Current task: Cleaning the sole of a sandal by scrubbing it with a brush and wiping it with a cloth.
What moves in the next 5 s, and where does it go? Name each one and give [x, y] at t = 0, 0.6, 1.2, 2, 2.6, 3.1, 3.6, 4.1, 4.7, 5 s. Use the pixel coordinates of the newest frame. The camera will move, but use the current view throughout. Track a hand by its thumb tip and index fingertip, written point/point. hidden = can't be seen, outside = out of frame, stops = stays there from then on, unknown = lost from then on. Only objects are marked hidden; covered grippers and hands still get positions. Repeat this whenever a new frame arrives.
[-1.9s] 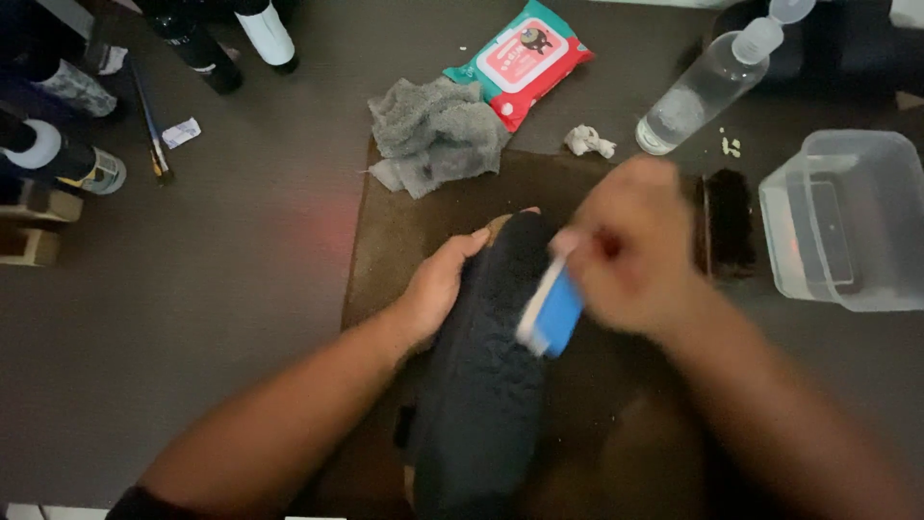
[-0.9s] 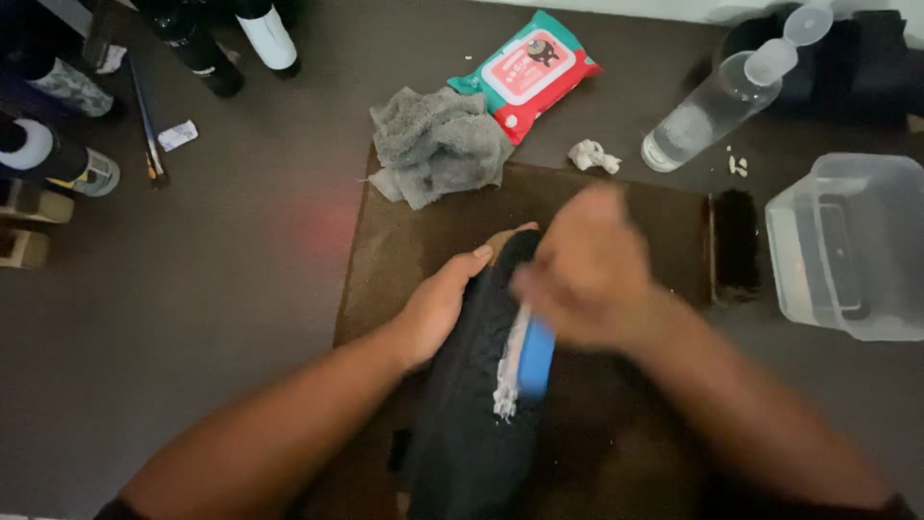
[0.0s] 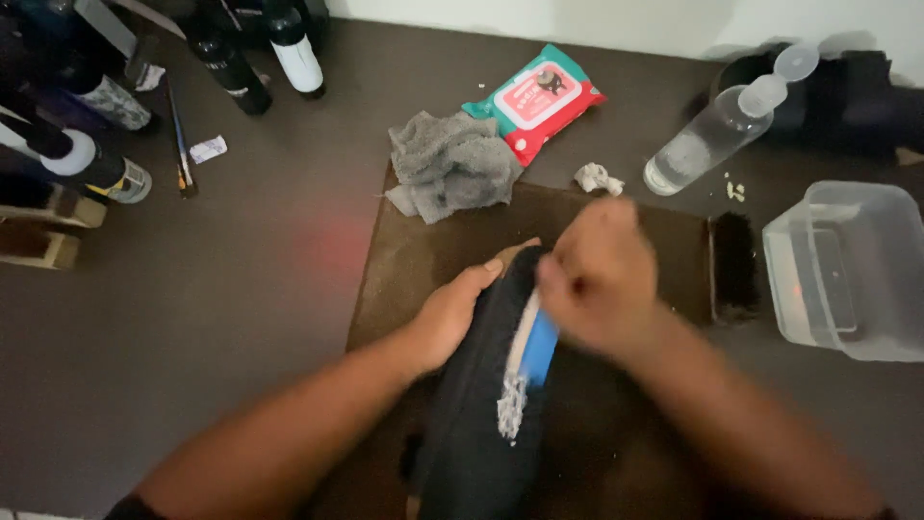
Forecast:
black-soled sandal: [482, 387] [473, 385] [461, 371] [462, 375] [461, 381] [465, 385] [475, 389] [476, 382] stops
blue and red scrub brush: [547, 315] [530, 356] [525, 399] [529, 380] [504, 397] [508, 362] [518, 315] [531, 315] [542, 350] [530, 364]
left hand: [493, 266]/[510, 291] [480, 258]/[505, 262] [468, 248]/[476, 249] [473, 248]/[483, 259] [480, 249]/[527, 238] [489, 256]/[533, 241] [501, 251]/[536, 247] [508, 235]/[538, 246] [496, 223]/[528, 241] [479, 252]/[520, 237]
right hand: [544, 264]/[566, 287] [529, 325]/[542, 343] [501, 388]/[531, 388] [520, 342]/[538, 352] [489, 342]/[517, 352] [500, 328]/[510, 304] [513, 277]/[538, 301] [522, 281]/[545, 302] [546, 307]/[548, 320] [531, 329]/[533, 323]

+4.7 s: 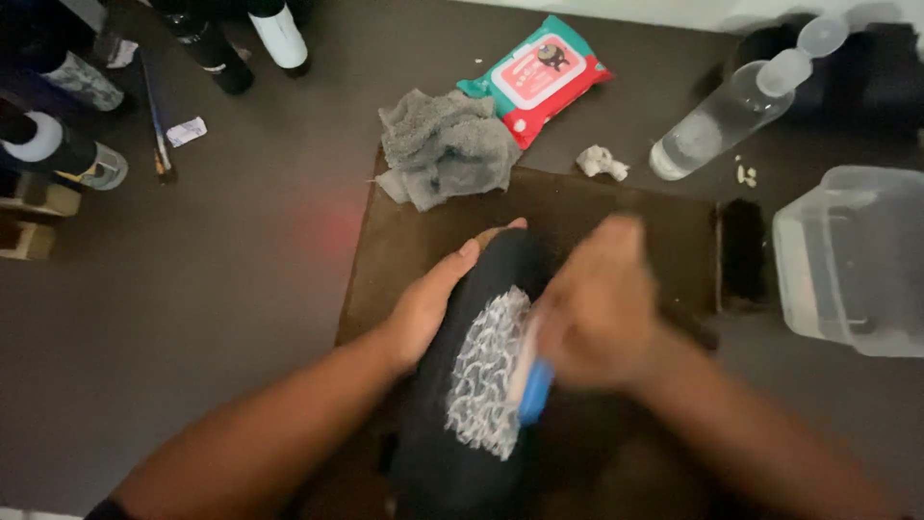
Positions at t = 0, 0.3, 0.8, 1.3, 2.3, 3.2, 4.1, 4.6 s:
black-soled sandal: [472, 373] [471, 375] [476, 380] [483, 384] [457, 398] [479, 387] stops
blue and red scrub brush: [544, 351] [532, 366] [525, 333] [529, 307] [491, 438] [551, 326] [532, 415] [517, 403]
left hand: [497, 214]/[531, 231] [479, 245]/[522, 226] [487, 246]/[530, 226] [494, 257]/[537, 236] [493, 255]/[534, 232] [487, 254]/[526, 232] [483, 255]/[528, 234] [504, 233]/[543, 240]
right hand: [549, 306]/[551, 319] [533, 330]/[536, 323] [529, 277]/[538, 287] [528, 255]/[550, 285] [461, 421]/[485, 411] [545, 278]/[579, 301] [500, 398]/[549, 409] [494, 371]/[514, 388]

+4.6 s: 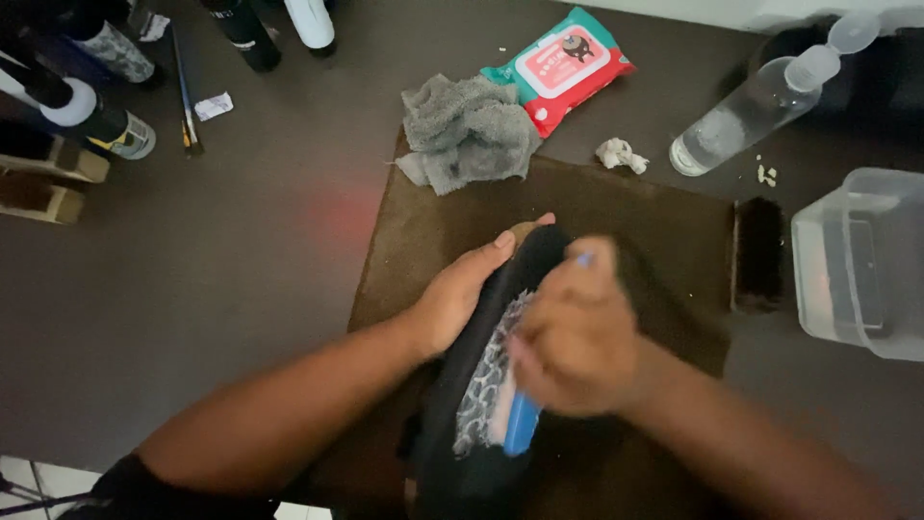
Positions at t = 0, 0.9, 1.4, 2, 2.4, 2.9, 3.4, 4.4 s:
blue and red scrub brush: [533, 378] [529, 348] [514, 381] [555, 307] [529, 396] [531, 401] [558, 378] [633, 207]
left hand: [525, 216]/[561, 227] [508, 241]/[549, 221] [508, 247]/[548, 222] [520, 223]/[553, 231] [506, 239]/[548, 220] [515, 222]/[550, 232] [510, 207]/[546, 221] [500, 226]/[532, 243]
right hand: [512, 347]/[529, 365] [526, 297]/[539, 305] [499, 355]/[506, 355] [555, 257]/[580, 292] [500, 359]/[548, 381] [504, 372]/[528, 390] [533, 348]/[562, 368] [631, 211]/[647, 199]

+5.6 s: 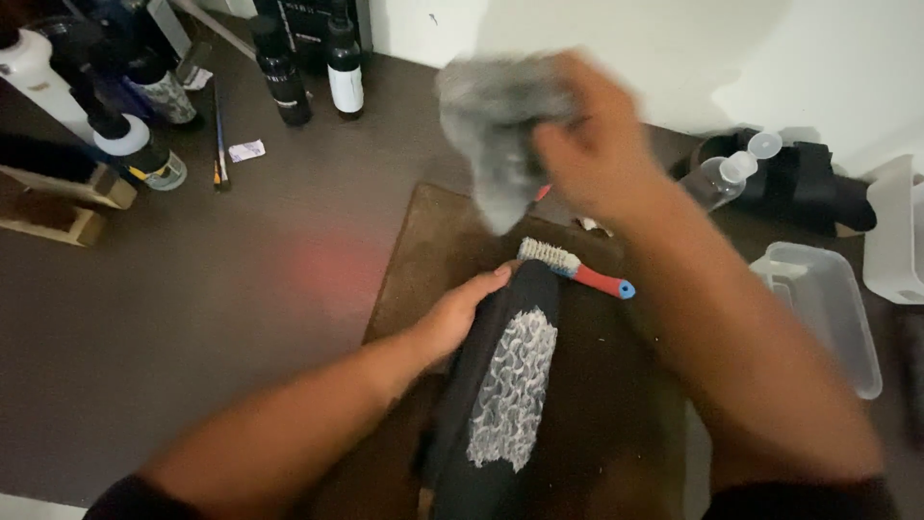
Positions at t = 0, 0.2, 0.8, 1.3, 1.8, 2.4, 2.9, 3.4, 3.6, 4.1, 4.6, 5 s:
black-soled sandal: [494, 391] [497, 394] [493, 408] [472, 397] [483, 388] [487, 393] [485, 399] [499, 409] [481, 403] [483, 404] [496, 403] [492, 400]
gray cloth: [505, 127] [661, 145] [548, 313] [521, 378] [535, 395] [548, 380] [561, 357] [574, 322] [539, 354] [535, 384] [670, 328] [614, 326]
left hand: [505, 271]/[537, 270] [507, 270]/[541, 269] [513, 256]/[530, 268] [507, 286]/[540, 284] [506, 282]/[541, 282] [524, 287]/[560, 292] [516, 291]/[552, 296] [522, 291]/[555, 290] [519, 291]/[554, 291] [518, 294]/[552, 303] [497, 289]/[529, 302] [495, 288]/[526, 298]
right hand: [553, 132]/[522, 87] [814, 101]/[883, 59] [579, 338]/[564, 269] [478, 473]/[501, 460] [494, 479]/[484, 479] [498, 479]/[521, 485] [547, 385]/[563, 403] [515, 394]/[525, 366] [517, 371]/[540, 341] [477, 494]/[500, 492] [697, 343]/[699, 305] [616, 331]/[625, 308]

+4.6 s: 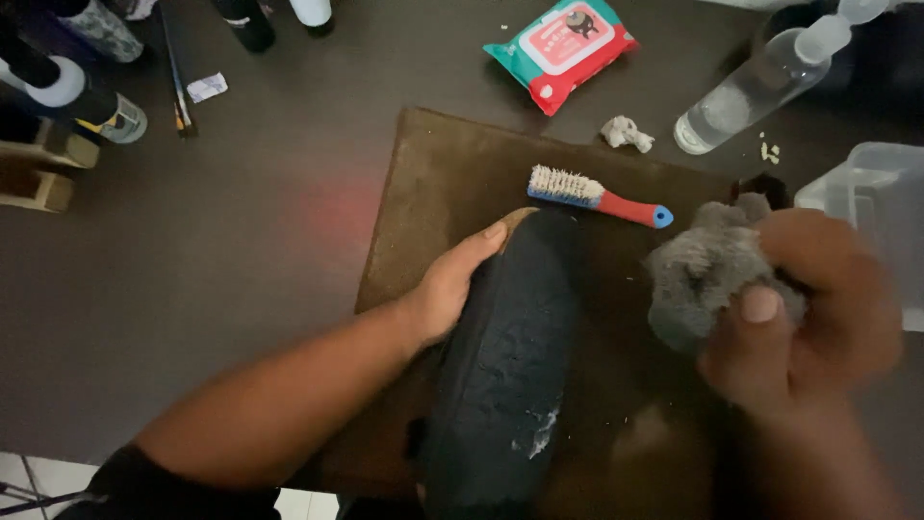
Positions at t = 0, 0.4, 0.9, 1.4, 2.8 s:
gray cloth: [715, 272] [640, 269] [607, 269] [599, 322] [595, 256]
right hand: [754, 294]/[759, 240] [642, 279]/[654, 248] [603, 271]/[610, 248] [543, 360]/[540, 339] [588, 259]/[596, 233]

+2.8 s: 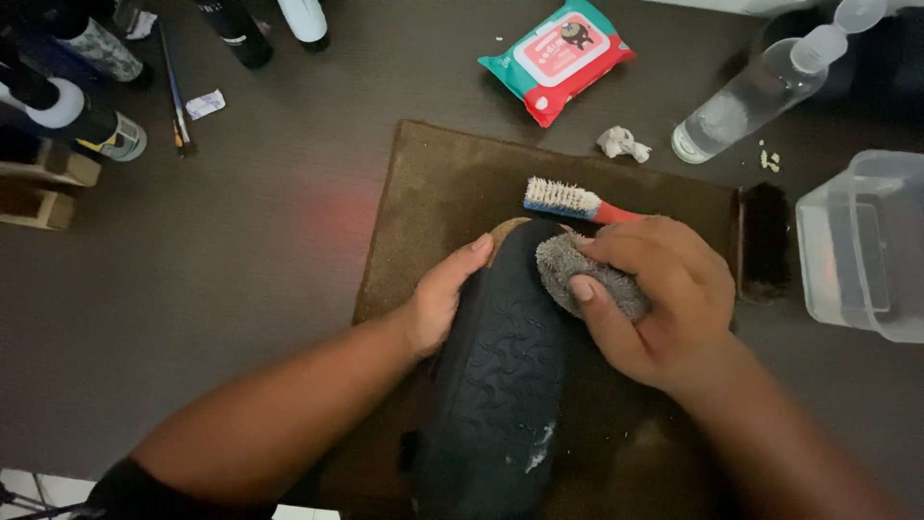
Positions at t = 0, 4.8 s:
black-soled sandal: [495, 368] [505, 393]
gray cloth: [589, 274] [627, 286]
left hand: [488, 244]/[521, 250] [520, 254]/[566, 260]
right hand: [582, 278]/[590, 250] [558, 366]/[592, 379]

